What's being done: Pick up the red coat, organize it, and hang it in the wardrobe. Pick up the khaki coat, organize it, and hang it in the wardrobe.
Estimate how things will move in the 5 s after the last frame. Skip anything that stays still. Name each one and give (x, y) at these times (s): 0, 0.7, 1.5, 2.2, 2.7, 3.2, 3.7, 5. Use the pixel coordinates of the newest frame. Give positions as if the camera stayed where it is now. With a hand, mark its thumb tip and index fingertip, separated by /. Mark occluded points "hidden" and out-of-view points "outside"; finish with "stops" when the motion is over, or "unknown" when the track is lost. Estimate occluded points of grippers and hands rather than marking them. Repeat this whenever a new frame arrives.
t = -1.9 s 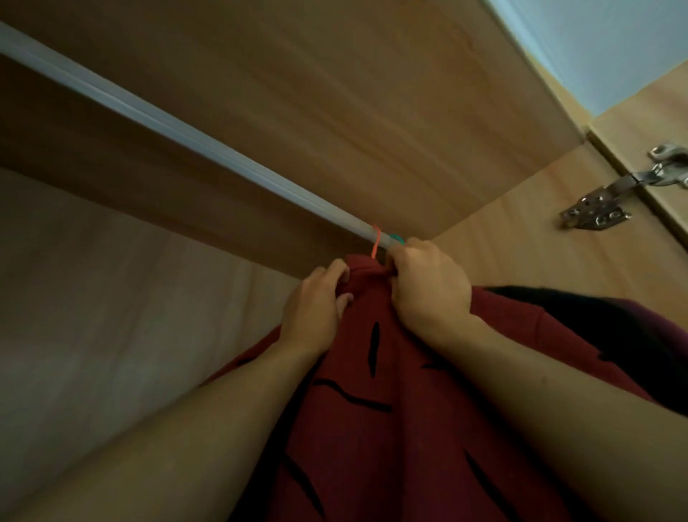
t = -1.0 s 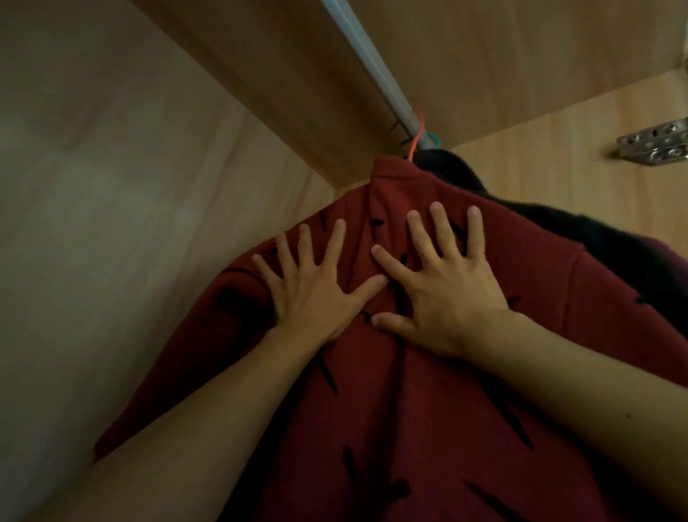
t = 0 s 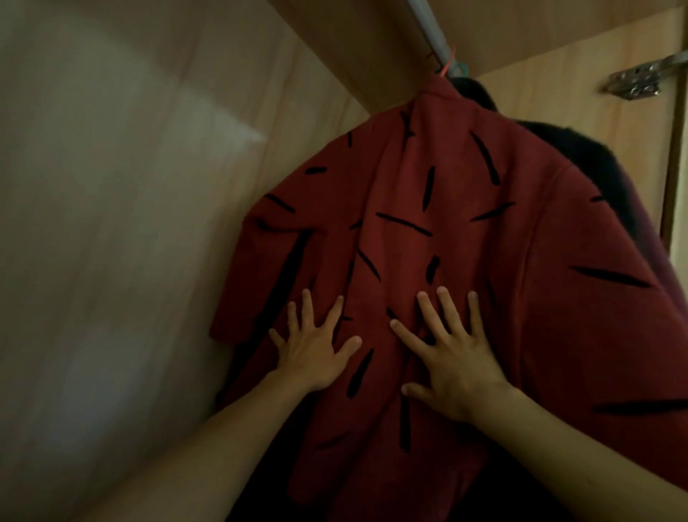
red coat with black dashes on a hanger: (441, 307) (432, 323) outside outside outside outside hidden hidden
left hand: (361, 338)/(338, 295) (307, 350)/(272, 297) (402, 480)/(311, 361) unknown
right hand: (395, 381)/(391, 312) (342, 402)/(351, 318) outside/(516, 396) unknown

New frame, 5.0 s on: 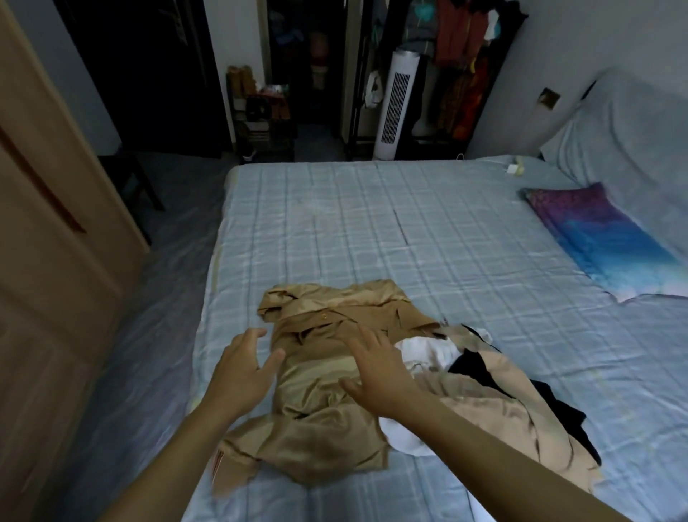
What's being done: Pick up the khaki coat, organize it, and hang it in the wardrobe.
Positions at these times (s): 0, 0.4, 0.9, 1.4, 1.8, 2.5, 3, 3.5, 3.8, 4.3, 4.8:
khaki satin coat on a pink hanger: (328, 382) (328, 382) (342, 367) (335, 384) (325, 364) (349, 308) (360, 272) (378, 250) (392, 246) (385, 261) (364, 274)
left hand: (281, 348)/(264, 329) (341, 296)/(332, 288) (395, 282)/(395, 279) (400, 304)/(395, 307) (369, 269)/(361, 274) (318, 201)/(314, 213) (318, 141)/(312, 159) (332, 4)/outside outside (379, 18)/(400, 1) (353, 11)/outside
right hand: (340, 377)/(343, 336) (383, 308)/(388, 284) (406, 296)/(409, 294) (400, 308)/(402, 314) (372, 272)/(369, 276) (399, 240)/(404, 220) (455, 168)/(460, 166) (562, 55)/(570, 49) outside/(599, 0) (524, 59)/(517, 11) (595, 81)/(580, 87)

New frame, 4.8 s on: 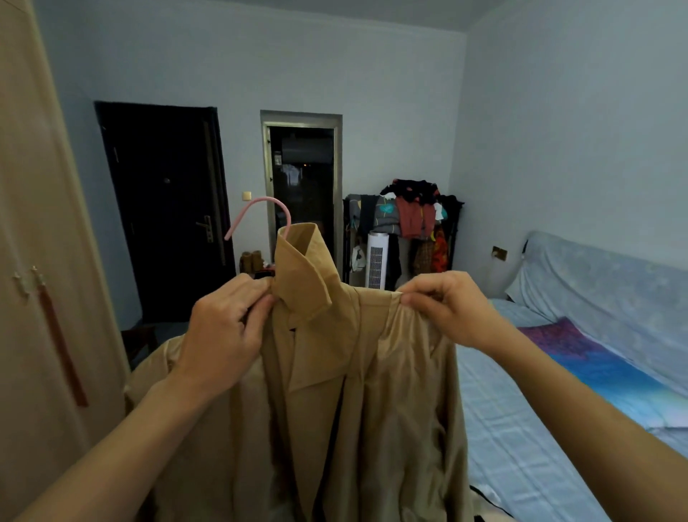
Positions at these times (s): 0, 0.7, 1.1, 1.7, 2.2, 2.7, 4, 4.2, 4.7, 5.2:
khaki satin coat on a pink hanger: (317, 420) (330, 440) (327, 448) outside outside hidden hidden hidden hidden hidden
left hand: (273, 293)/(282, 282) (288, 314)/(299, 305) (294, 316)/(302, 306) (323, 371)/(282, 327) (254, 482)/(275, 422) unknown
right hand: (403, 296)/(393, 301) (367, 304)/(350, 298) (349, 320)/(337, 307) (314, 369)/(286, 324) outside/(236, 446) outside unknown

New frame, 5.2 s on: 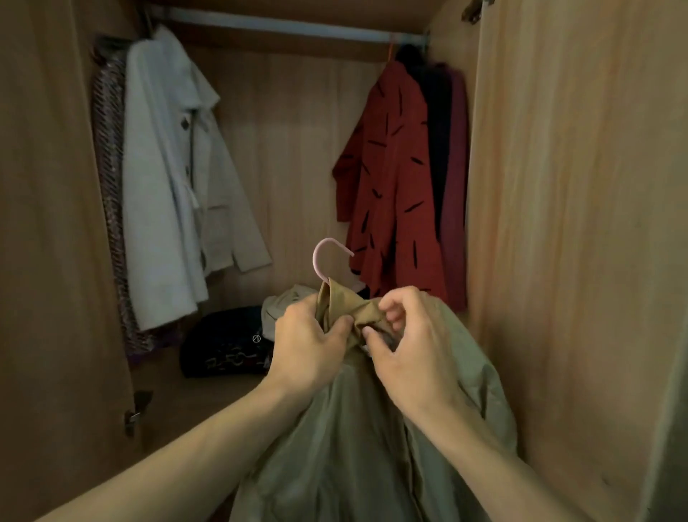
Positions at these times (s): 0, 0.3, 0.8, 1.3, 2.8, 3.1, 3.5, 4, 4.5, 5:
khaki satin coat on a pink hanger: (360, 447) (347, 389) (350, 351) (348, 264) (374, 137) (394, 135) (410, 146) (417, 170) (414, 178) (431, 182)
left hand: (346, 317)/(351, 311) (332, 274)/(335, 278) (322, 266)/(340, 256) (333, 179)/(344, 174) (346, 63)/(349, 57) (366, 68)/(368, 62) (378, 86)/(377, 72) (394, 116)/(391, 103) (372, 155)/(358, 143) (379, 164)/(376, 159)
right hand: (363, 333)/(378, 305) (307, 316)/(325, 270) (352, 283)/(342, 259) (360, 193)/(357, 175) (372, 62)/(365, 52) (377, 57)/(377, 50) (378, 98)/(372, 72) (374, 126)/(380, 108) (377, 162)/(378, 139) (374, 168)/(377, 154)

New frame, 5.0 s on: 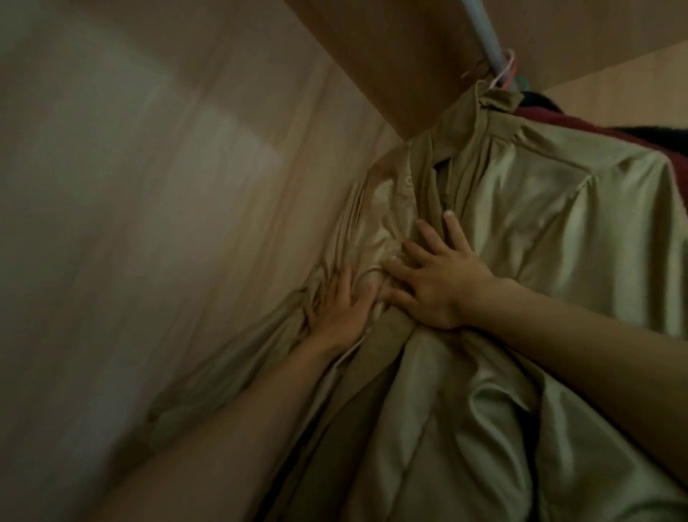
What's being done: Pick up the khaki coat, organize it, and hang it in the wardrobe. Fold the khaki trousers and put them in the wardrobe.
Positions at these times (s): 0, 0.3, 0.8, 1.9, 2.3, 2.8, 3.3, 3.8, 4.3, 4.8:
khaki satin coat on a pink hanger: (451, 355) (446, 358) (460, 390) (481, 488) outside outside outside outside hidden hidden
left hand: (372, 280)/(347, 262) (365, 352)/(337, 314) (370, 458)/(330, 408) outside/(180, 497) unknown
right hand: (380, 289)/(377, 256) (385, 377)/(377, 316) (386, 484)/(373, 412) outside/(257, 473) unknown

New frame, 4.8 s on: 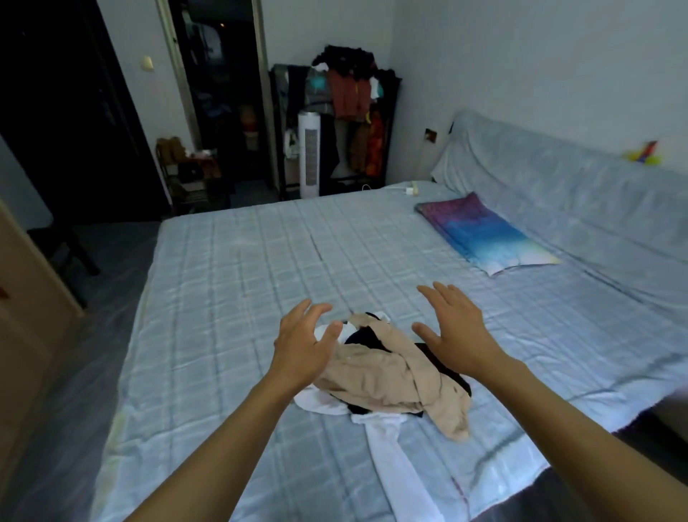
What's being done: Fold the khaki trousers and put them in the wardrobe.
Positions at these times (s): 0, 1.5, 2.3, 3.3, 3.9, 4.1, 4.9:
beige long-sleeved top: (387, 377) (393, 379) (374, 310) (283, 285) (281, 295) (269, 295) (266, 255)
left hand: (337, 321)/(331, 306) (393, 352)/(397, 354) (332, 272)/(337, 272) (277, 274)/(278, 274) (270, 207)/(272, 205) (252, 191)/(253, 192) (211, 202)/(213, 198)
right hand: (413, 323)/(421, 285) (420, 359)/(422, 354) (403, 259)/(398, 256) (277, 178)/(269, 166) (270, 226)/(273, 225) (269, 250)/(272, 233) (295, 168)/(291, 166)

